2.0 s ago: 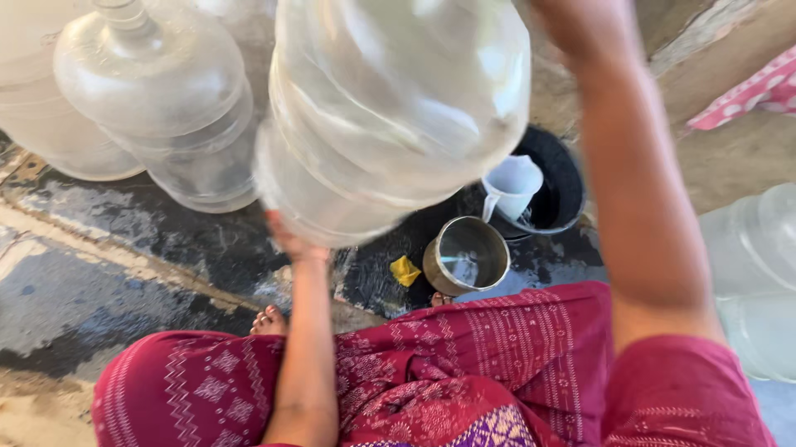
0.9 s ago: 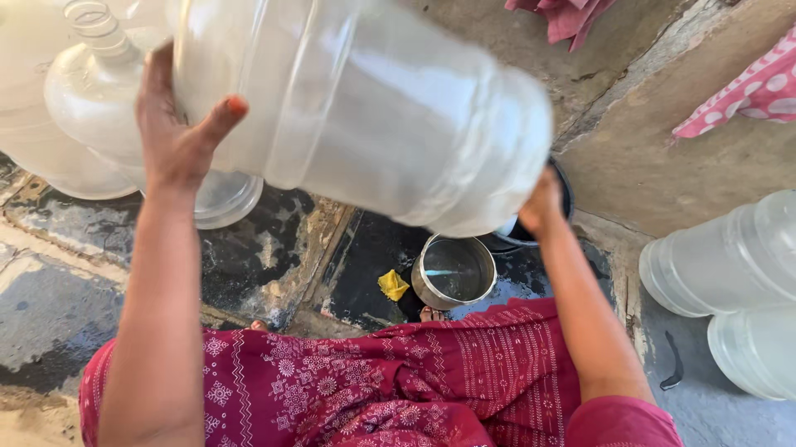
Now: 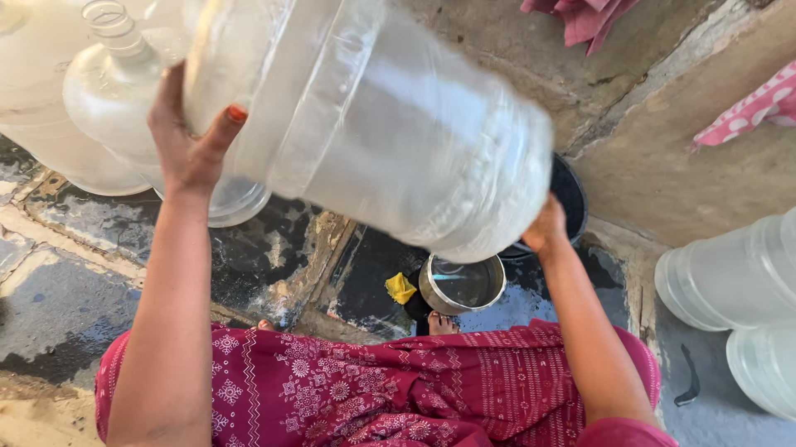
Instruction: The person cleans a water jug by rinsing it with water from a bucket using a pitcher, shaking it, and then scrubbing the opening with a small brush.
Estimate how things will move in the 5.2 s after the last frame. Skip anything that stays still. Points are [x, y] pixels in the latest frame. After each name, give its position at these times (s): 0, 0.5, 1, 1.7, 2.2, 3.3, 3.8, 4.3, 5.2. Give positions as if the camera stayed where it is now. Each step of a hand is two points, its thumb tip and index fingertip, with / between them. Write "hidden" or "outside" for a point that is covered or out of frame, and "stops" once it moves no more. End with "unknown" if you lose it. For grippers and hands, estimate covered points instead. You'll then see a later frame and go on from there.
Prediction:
large clear plastic water jug: [371, 124] [357, 111] [370, 196] [364, 168] [362, 112] [411, 119] [436, 94] [473, 94] [538, 143]
left hand: [243, 112]/[214, 61] [133, 77]/[154, 43] [284, 148]/[237, 150] [268, 138]/[215, 131] [129, 103]/[139, 91] unknown
right hand: [546, 190]/[521, 180] [577, 176]/[554, 158] [515, 212]/[498, 215] [532, 185]/[513, 187] [610, 154]/[589, 136] [459, 193]/[437, 178] [433, 172]/[412, 154] [429, 173]/[410, 155] [479, 241]/[466, 229]

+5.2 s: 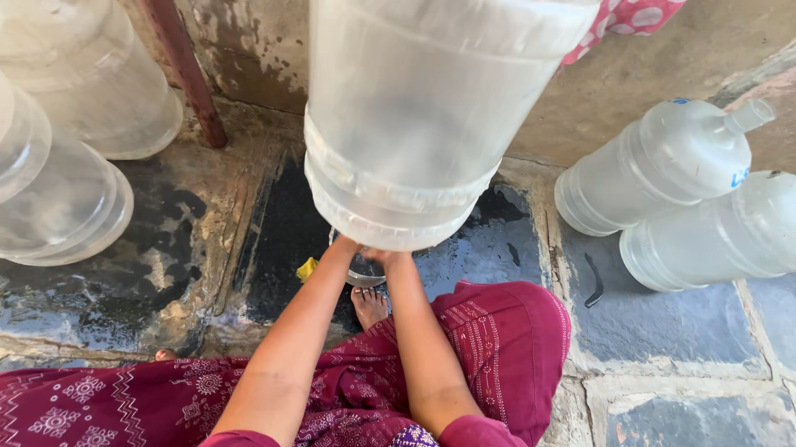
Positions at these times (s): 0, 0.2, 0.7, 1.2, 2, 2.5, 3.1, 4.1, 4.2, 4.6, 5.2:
large clear plastic water jug: [423, 99] [424, 89] [464, 68] [425, 41] [420, 50] [397, 18] [403, 42] [196, 154] [214, 153] [256, 166] [253, 188]
white plastic pitcher: [411, 175] [411, 175] [411, 175] [411, 175] [411, 175] [411, 175] hidden [407, 161] [400, 164] [427, 163] [410, 138]
left hand: [399, 211]/[365, 179] [407, 190]/[372, 159] [412, 174]/[380, 139] [432, 169]/[395, 135] [420, 141]/[391, 111] [391, 156]/[366, 130] [394, 162]/[373, 142] [318, 116]/[344, 111] [282, 109]/[331, 109] [245, 124]/[302, 130] [224, 129]/[249, 159]
right hand: [392, 211]/[378, 201] [398, 179]/[383, 165] [418, 170]/[401, 149] [410, 172]/[395, 155] [420, 143]/[401, 124] [380, 152]/[360, 136] [400, 175]/[379, 157] [387, 179]/[391, 169] [391, 172]/[395, 165] [406, 177]/[408, 172] [408, 140]/[421, 131]

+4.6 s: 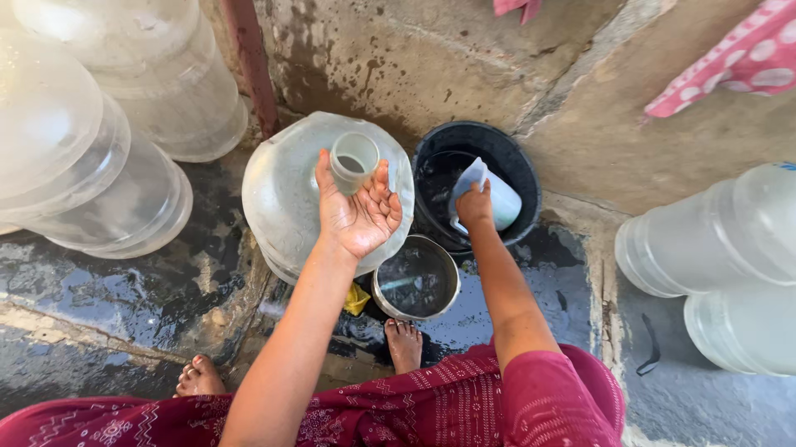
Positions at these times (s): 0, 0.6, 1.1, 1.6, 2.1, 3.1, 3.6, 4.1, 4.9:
large clear plastic water jug: [323, 199] [314, 217] [311, 224] [307, 226] [318, 221] [321, 202] [313, 163] [350, 145] [289, 190]
white plastic pitcher: [488, 199] [483, 179] [391, 102] [399, 78] [426, 97] [464, 222] stops
left hand: [318, 153]/[376, 167] [296, 156]/[314, 187] [344, 197]/[293, 143] [328, 190]/[294, 145] [306, 192]/[301, 156] [223, 284]/[261, 255] [231, 270]/[260, 240] [238, 248]/[264, 225] [144, 152]/[89, 169]
right hand: [461, 208]/[464, 202] [478, 179]/[492, 170] [415, 153]/[429, 131] [390, 138]/[399, 126] [429, 155]/[434, 150] [367, 112]/[389, 65] [362, 9]/[376, 9] [452, 10]/[463, 14] [481, 199]/[465, 219]

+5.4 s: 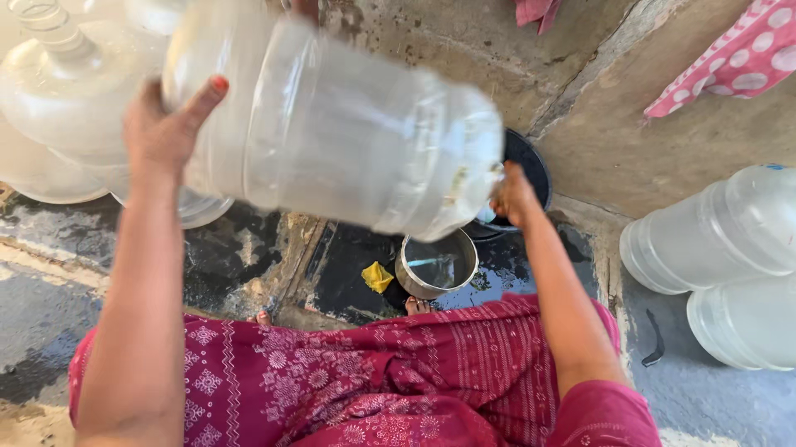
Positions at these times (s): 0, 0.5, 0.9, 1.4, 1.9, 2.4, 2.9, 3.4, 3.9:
large clear plastic water jug: [338, 127] [338, 82] [340, 164] [351, 98] [336, 191] [354, 126] [333, 81] [354, 203] [366, 112]
left hand: [223, 94]/[181, 88] [71, 57]/[103, 32] [235, 109]/[199, 124] [165, 117]/[135, 53] [241, 137]/[203, 148] [264, 118]/[204, 83] [103, 70]/[110, 60] [265, 148]/[219, 161] [215, 99]/[191, 84]
right hand: [506, 164]/[485, 183] [568, 145]/[543, 129] [501, 165]/[476, 181] [579, 143]/[552, 124] [485, 185]/[473, 219] [510, 168]/[492, 171] [551, 138]/[530, 130] [499, 188]/[482, 190] [564, 147]/[547, 138]

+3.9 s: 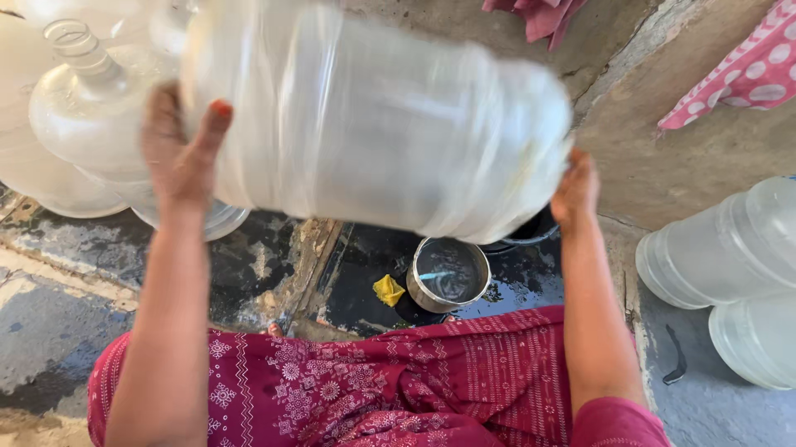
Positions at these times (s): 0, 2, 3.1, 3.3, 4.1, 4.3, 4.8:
large clear plastic water jug: [373, 124] [522, 85] [487, 99] [479, 78] [408, 25] [423, 37] [476, 50]
left hand: [223, 117]/[202, 102] [422, 154]/[378, 15] [456, 195]/[446, 179] [450, 191]/[441, 175] [419, 151]/[406, 133] [412, 153]/[398, 138] [428, 166]/[416, 149]
right hand: [575, 155]/[558, 146] [430, 177]/[415, 166] [474, 191]/[462, 175] [451, 205]/[437, 193] [409, 159]/[394, 144] [403, 139]/[389, 123] [415, 162]/[403, 149]

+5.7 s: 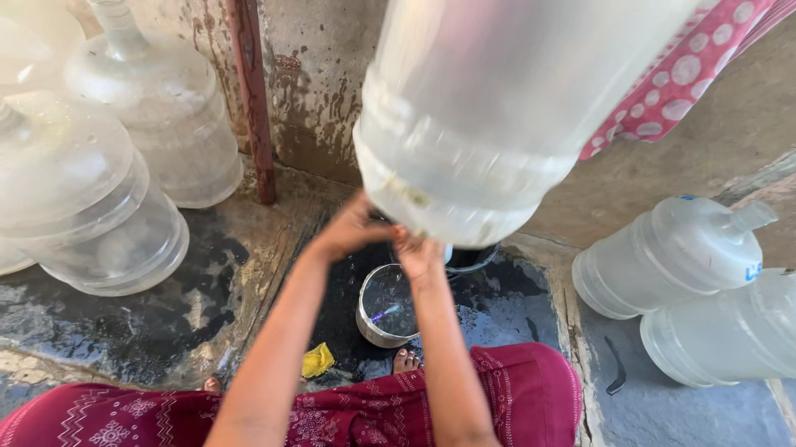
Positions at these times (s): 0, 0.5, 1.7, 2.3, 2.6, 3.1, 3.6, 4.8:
large clear plastic water jug: [498, 99] [250, 141] [287, 90] [373, 94] [267, 95] [454, 96] [322, 91] [300, 87]
left hand: [383, 212]/[383, 189] [221, 139]/[257, 109] [146, 120]/[209, 91] [118, 126]/[176, 109] [103, 132]/[165, 87] [155, 114]/[208, 85] [138, 122]/[187, 87] [293, 164]/[319, 158]
right hand: [419, 209]/[410, 197] [395, 228]/[388, 218] [358, 206]/[359, 192] [355, 220]/[358, 185] [356, 196]/[366, 171] [373, 197]/[380, 176] [357, 188]/[365, 165] [322, 212]/[326, 193]

